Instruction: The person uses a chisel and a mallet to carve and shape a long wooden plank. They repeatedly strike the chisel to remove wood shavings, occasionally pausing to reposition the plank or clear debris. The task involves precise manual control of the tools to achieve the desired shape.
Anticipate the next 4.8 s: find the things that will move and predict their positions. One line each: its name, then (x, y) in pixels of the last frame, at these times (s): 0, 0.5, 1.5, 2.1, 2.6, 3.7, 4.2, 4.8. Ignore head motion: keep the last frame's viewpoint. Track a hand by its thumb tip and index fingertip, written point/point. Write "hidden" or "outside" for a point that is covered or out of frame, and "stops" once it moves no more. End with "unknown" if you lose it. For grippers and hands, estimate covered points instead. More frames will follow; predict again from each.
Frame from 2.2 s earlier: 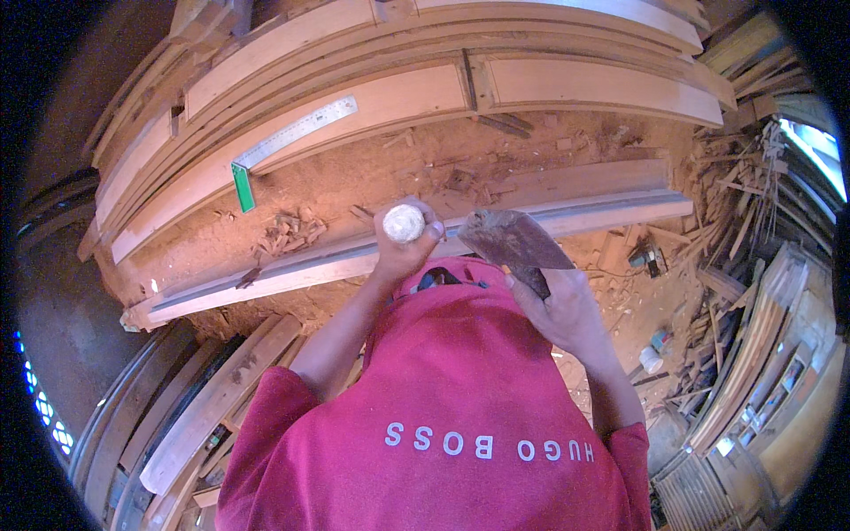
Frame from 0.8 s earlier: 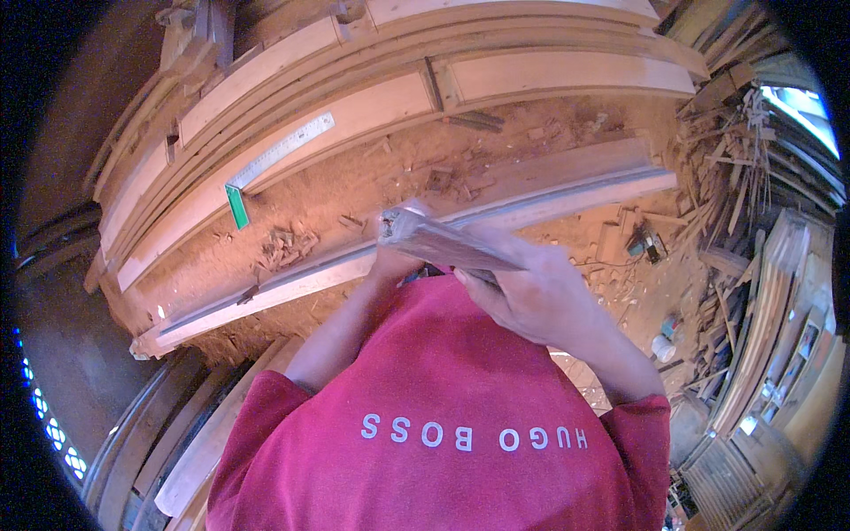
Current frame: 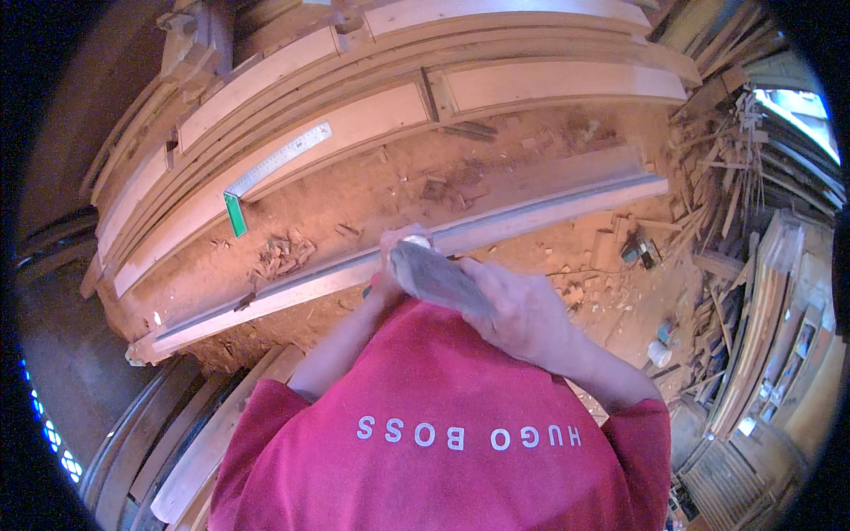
chisel with a white-topped wooden handle: (416, 242) (360, 216) (395, 242) (399, 235) (385, 249) (415, 225) (393, 224) (357, 218)
hand axe used as a mallet: (438, 277) (495, 220) (406, 276) (416, 267) (426, 254) (435, 251) (467, 242) (486, 226)
left hand: (436, 249)/(427, 242) (386, 213)/(377, 208) (418, 247)/(410, 241) (423, 255)/(414, 245) (416, 247)/(409, 246) (443, 248)/(431, 242) (417, 235)/(406, 216) (388, 211)/(377, 203)
right hand: (465, 299)/(461, 262) (492, 258)/(492, 227) (453, 302)/(446, 268) (446, 292)/(443, 255) (454, 285)/(458, 251) (472, 283)/(465, 240) (478, 285)/(474, 241) (483, 271)/(489, 234)

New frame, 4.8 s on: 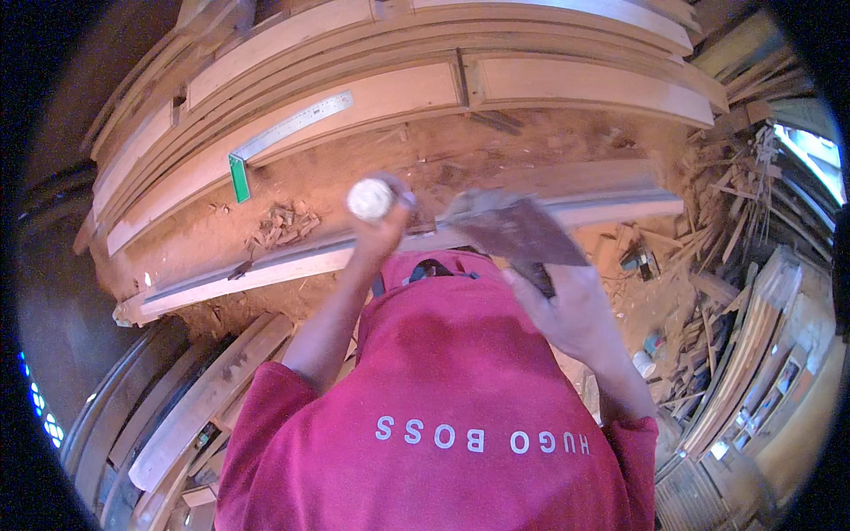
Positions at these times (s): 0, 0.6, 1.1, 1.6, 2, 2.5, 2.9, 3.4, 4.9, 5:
chisel with a white-topped wooden handle: (373, 200) (290, 231) (213, 278) (170, 271) (189, 263) (189, 270) (195, 289) (218, 269) hidden hidden
hand axe used as a mallet: (518, 232) (522, 251) (484, 262) (355, 249) (249, 242) (186, 256) (152, 287) (158, 321) (172, 306) (174, 307)
left hand: (407, 197)/(397, 187) (320, 216)/(312, 215) (234, 251)/(227, 259) (177, 258)/(175, 261) (202, 256)/(200, 263) (203, 266)/(198, 270) (207, 281)/(203, 279) (238, 282)/(234, 278) stops
right hand: (510, 279)/(520, 241) (517, 284)/(527, 266) (476, 297)/(487, 283) (342, 287)/(357, 279) (249, 289)/(262, 271) (192, 297)/(202, 275) (167, 319)/(162, 291) (179, 327)/(166, 300) (193, 317)/(176, 289) (199, 319)/(182, 291)

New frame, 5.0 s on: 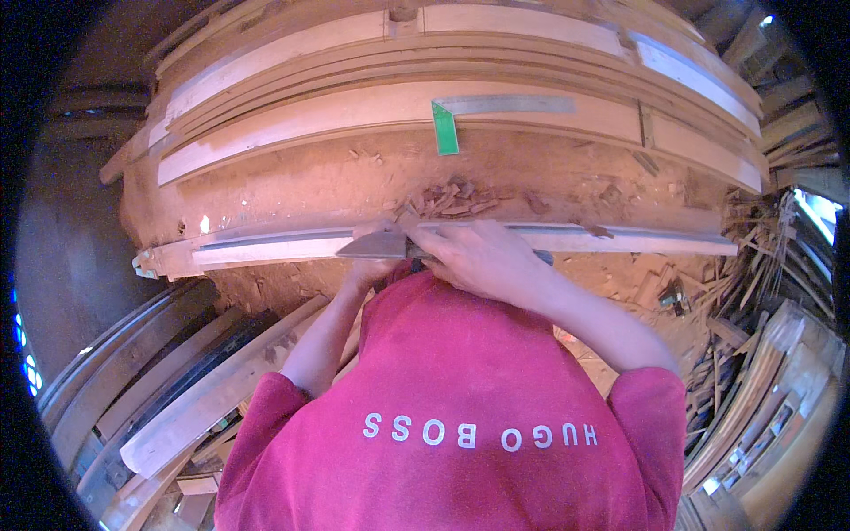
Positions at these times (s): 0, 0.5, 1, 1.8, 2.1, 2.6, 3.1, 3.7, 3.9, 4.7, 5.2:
chisel with a white-topped wooden handle: hidden (375, 216) (383, 222) (398, 228) (370, 213) (402, 218) (406, 223) (299, 195) (292, 205) (385, 244) (388, 253)
hand axe used as a mallet: (380, 246) (437, 197) (430, 210) (402, 251) (443, 214) (408, 240) (415, 252) (531, 215) (544, 239) (524, 235) (522, 237)
left hand: (409, 248)/(398, 239) (402, 220)/(392, 206) (416, 223)/(409, 209) (425, 235)/(415, 231) (394, 221)/(382, 202) (433, 234)/(415, 233) (435, 240)/(421, 236) (317, 181)/(310, 190) (308, 188)/(301, 198) (408, 237)/(401, 233) (409, 246)/(403, 246)
right hand: (431, 268)/(411, 225) (456, 237)/(469, 203) (454, 248)/(452, 209) (453, 280)/(441, 240) (457, 257)/(456, 210) (444, 271)/(436, 227) (453, 274)/(444, 239) (520, 254)/(533, 246) (537, 274)/(547, 266) (520, 269)/(533, 256) (515, 270)/(528, 257)

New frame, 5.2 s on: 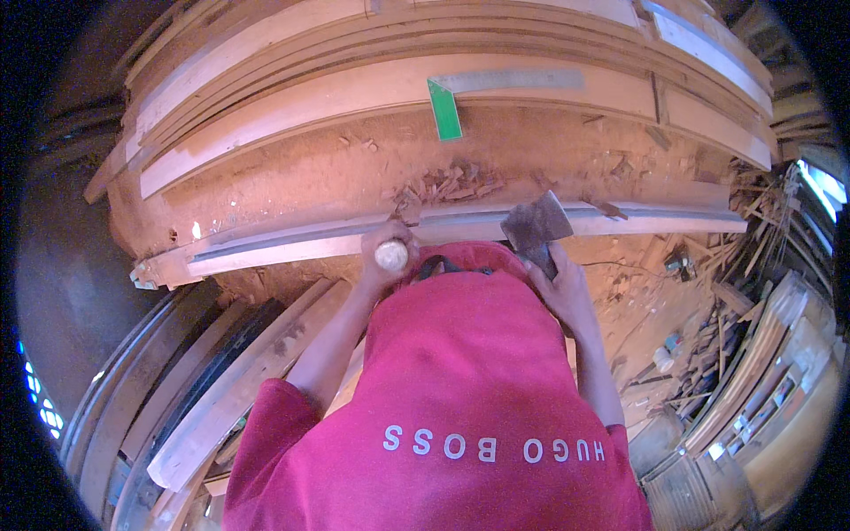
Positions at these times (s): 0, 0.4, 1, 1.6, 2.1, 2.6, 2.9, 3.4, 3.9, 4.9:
chisel with a white-topped wooden handle: (392, 254) (303, 209) (369, 233) (398, 249) (437, 192) (530, 217) (530, 213) (519, 254) (507, 254) (665, 185)
hand axe used as a mallet: (535, 228) (533, 227) (535, 228) (530, 229) (578, 247) (651, 281) (662, 271) (648, 267) (621, 275) (647, 298)
long notched wooden plank: (471, 226) (471, 226) (471, 226) (471, 226) (471, 226) (471, 226) (506, 213) (518, 236) (527, 249) (584, 212)
left hand: (414, 243)/(408, 244) (337, 188)/(331, 191) (396, 221)/(390, 223) (425, 238)/(418, 234) (458, 209)/(445, 191) (543, 236)/(537, 208) (536, 239)/(534, 204) (529, 268)/(536, 233) (510, 277)/(537, 224) (670, 202)/(661, 192)
right hand: (529, 266)/(542, 249) (527, 264)/(540, 248) (529, 265)/(541, 250) (525, 264)/(537, 251) (559, 273)/(565, 272) (637, 277)/(634, 282) (651, 267)/(649, 266) (650, 241)/(641, 241) (642, 253)/(631, 248) (639, 292)/(639, 294)

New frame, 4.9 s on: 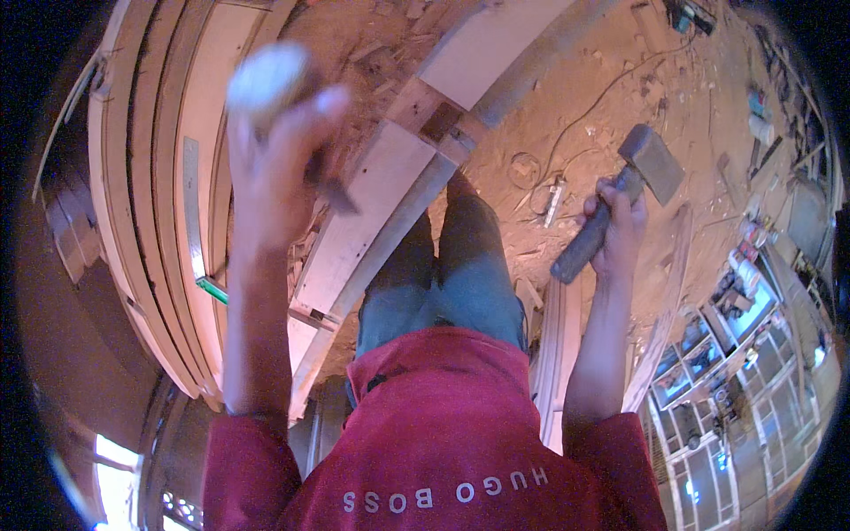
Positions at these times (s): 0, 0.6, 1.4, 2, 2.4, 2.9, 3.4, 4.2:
chisel with a white-topped wooden handle: (290, 113) (458, 91) (529, 30) (434, 68) (467, 11) (443, 104) (517, 16) (529, 29)
hand axe used as a mallet: (634, 179) (641, 192) (705, 147) (700, 122) (670, 136) (679, 147) (669, 112) (649, 81)
left hand: (352, 95)/(335, 96) (573, 18)/(550, 0) (559, 41)/(558, 17) outside (519, 8)/(512, 5) (560, 23)/(551, 2) (546, 33)/(541, 5) (549, 50)/(561, 19)
right hand: (609, 183)/(616, 181) (612, 209)/(619, 198) (692, 80)/(694, 60) (675, 139)/(676, 121) (642, 165)/(650, 149) (662, 52)/(670, 41) (640, 65)/(643, 48) (646, 95)/(646, 62)

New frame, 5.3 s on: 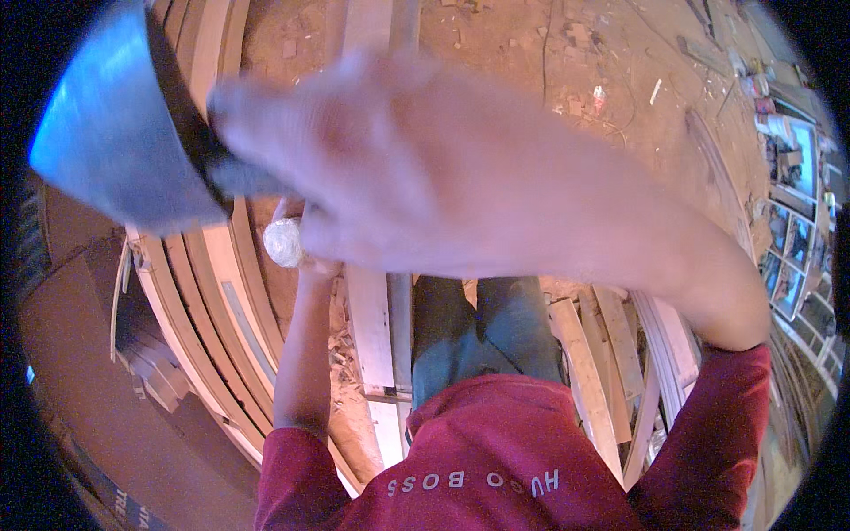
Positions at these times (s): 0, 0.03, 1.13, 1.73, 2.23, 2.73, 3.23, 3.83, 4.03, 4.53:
chisel with a white-topped wooden handle: (284, 240) (289, 225) (268, 223) (289, 228) (308, 232) (323, 251) (243, 218) (266, 215) (230, 215) (276, 192)
hand axe used as a mallet: (153, 146) (154, 156) (281, 174) (314, 205) (278, 141) (262, 167) (349, 114) (431, 114) (506, 150) (540, 183)
left hand: (343, 211)/(317, 190) (344, 209)/(318, 186) (318, 182)/(278, 183) (388, 209)/(362, 173) (365, 200)/(327, 174) (387, 217)/(367, 186) (271, 177)/(247, 183) (288, 183)/(273, 190) (222, 183)/(206, 195) (306, 151)/(285, 162)
right hand: (334, 180)/(319, 131) (338, 200)/(317, 149) (408, 183)/(413, 159) (424, 197)/(414, 175) (424, 187)/(416, 143) (431, 202)/(406, 161) (461, 191)/(431, 137) (468, 194)/(462, 140) (512, 221)/(515, 175) (535, 242)/(540, 216)

